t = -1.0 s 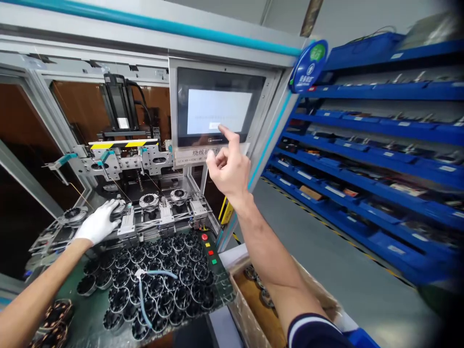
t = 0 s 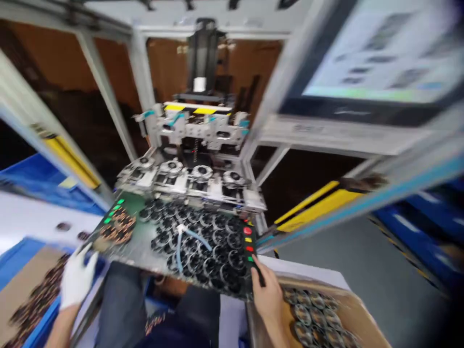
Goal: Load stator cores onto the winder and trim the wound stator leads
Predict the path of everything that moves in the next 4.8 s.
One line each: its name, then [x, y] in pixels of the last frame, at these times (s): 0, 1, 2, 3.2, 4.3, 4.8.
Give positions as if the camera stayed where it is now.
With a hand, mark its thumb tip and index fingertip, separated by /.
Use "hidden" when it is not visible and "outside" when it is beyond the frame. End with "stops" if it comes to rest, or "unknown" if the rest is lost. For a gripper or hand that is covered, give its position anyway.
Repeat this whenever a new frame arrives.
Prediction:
copper-wound stator: [108, 232] [93, 308] hidden [132, 312] [134, 339] outside
right hand: [254, 269]/[251, 258] [170, 332]/[166, 318] outside outside [160, 335]/[151, 338] [147, 344]/outside

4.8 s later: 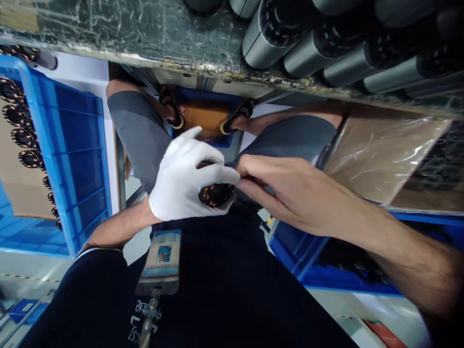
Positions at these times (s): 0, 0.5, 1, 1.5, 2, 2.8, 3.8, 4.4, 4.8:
copper-wound stator: [215, 189] [239, 183] [238, 200] [233, 192] [198, 184] [69, 8] outside stops
copper-wound stator: outside outside outside outside outside [164, 155] [195, 152] [203, 146] [209, 142]
left hand: [229, 189]/[230, 177] [238, 224]/[230, 181] [238, 199]/[251, 190] [238, 199]/[243, 187] [209, 204]/[211, 185] [91, 20]/outside [222, 175]/[220, 121] unknown
right hand: [233, 182]/[247, 191] [259, 184]/[272, 196] [269, 234]/[252, 212] [263, 228]/[264, 203] [231, 189]/[232, 182] [157, 169]/[157, 167] [243, 167]/[225, 138] [246, 184]/[234, 183] [236, 177]/[236, 195]

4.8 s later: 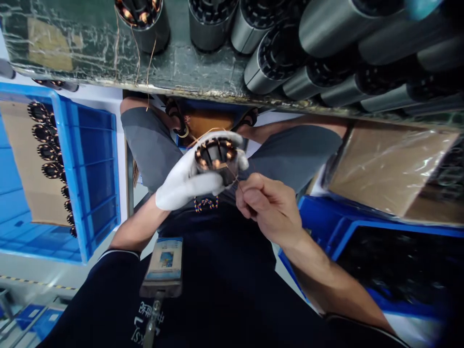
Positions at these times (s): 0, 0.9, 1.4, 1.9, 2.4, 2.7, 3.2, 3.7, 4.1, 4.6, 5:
copper-wound stator: [216, 159] [200, 152] [219, 182] [206, 182] [222, 196] [219, 195] [231, 207] [250, 219] [237, 206] [210, 190] [82, 149]
left hand: [239, 185]/[240, 150] [233, 164]/[221, 142] [244, 193]/[233, 154] [221, 190]/[221, 177] [222, 196]/[226, 184] [238, 203]/[235, 175] [240, 222]/[238, 198] [261, 226]/[257, 214] [244, 211]/[251, 195] [226, 203]/[221, 190] [97, 155]/[73, 131]
right hand: [243, 192]/[243, 209] [255, 215]/[273, 234] [233, 162]/[233, 171] [244, 187]/[240, 176] [236, 192]/[220, 183] [240, 194]/[256, 208] [247, 206]/[257, 223] [261, 232]/[277, 239] [272, 244]/[271, 216] [241, 194]/[235, 185] outside

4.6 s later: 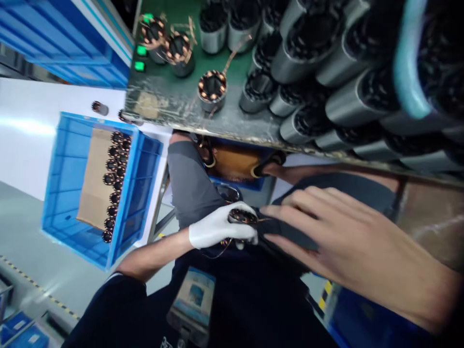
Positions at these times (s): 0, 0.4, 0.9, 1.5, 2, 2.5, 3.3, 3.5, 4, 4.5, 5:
copper-wound stator: [242, 219] [150, 166] [174, 91] [183, 84] stops
copper-wound stator: [179, 52] [168, 51] [183, 199] [242, 194] [249, 204] [256, 201] [266, 196] [247, 194] [264, 214] [236, 214] [252, 232]
left hand: [261, 234]/[253, 222] [160, 172]/[147, 154] [180, 102]/[166, 70] [269, 225]/[249, 150] [266, 233]/[272, 195] unknown
right hand: [279, 227]/[271, 218] [175, 60]/[177, 56] [204, 213]/[193, 209] [276, 215]/[268, 183] [285, 234]/[274, 230] [285, 249]/[277, 252] [274, 229]/[289, 252] [250, 227]/[256, 240] [263, 205]/[262, 201] [281, 203]/[286, 204] [267, 229]/[248, 207]

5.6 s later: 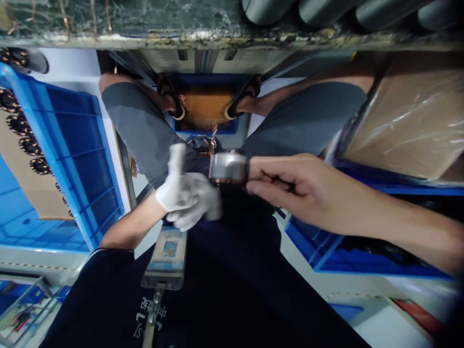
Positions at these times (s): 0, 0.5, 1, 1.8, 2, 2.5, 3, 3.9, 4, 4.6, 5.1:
copper-wound stator: [228, 168] [228, 174] [231, 188] [162, 166] [101, 152] outside outside stops
copper-wound stator: outside outside outside outside outside hidden [203, 168] [152, 108] [160, 114] [204, 146] [198, 139]
right hand: [238, 186]/[264, 197] [267, 191]/[270, 181] [256, 185]/[262, 201] [170, 132]/[149, 112] outside unknown

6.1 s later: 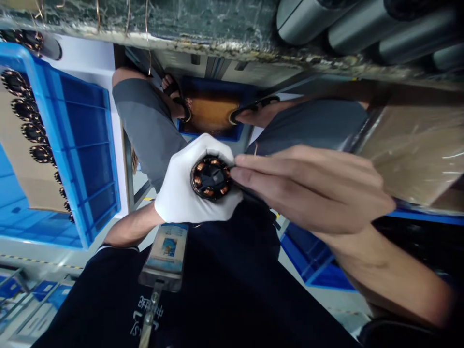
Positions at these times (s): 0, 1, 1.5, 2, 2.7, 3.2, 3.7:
copper-wound stator: [212, 178] [248, 174] [240, 189] [242, 189] [231, 176] [202, 172] [178, 147]
right hand: [246, 175]/[241, 175] [264, 188]/[288, 201] [288, 201]/[294, 201] unknown

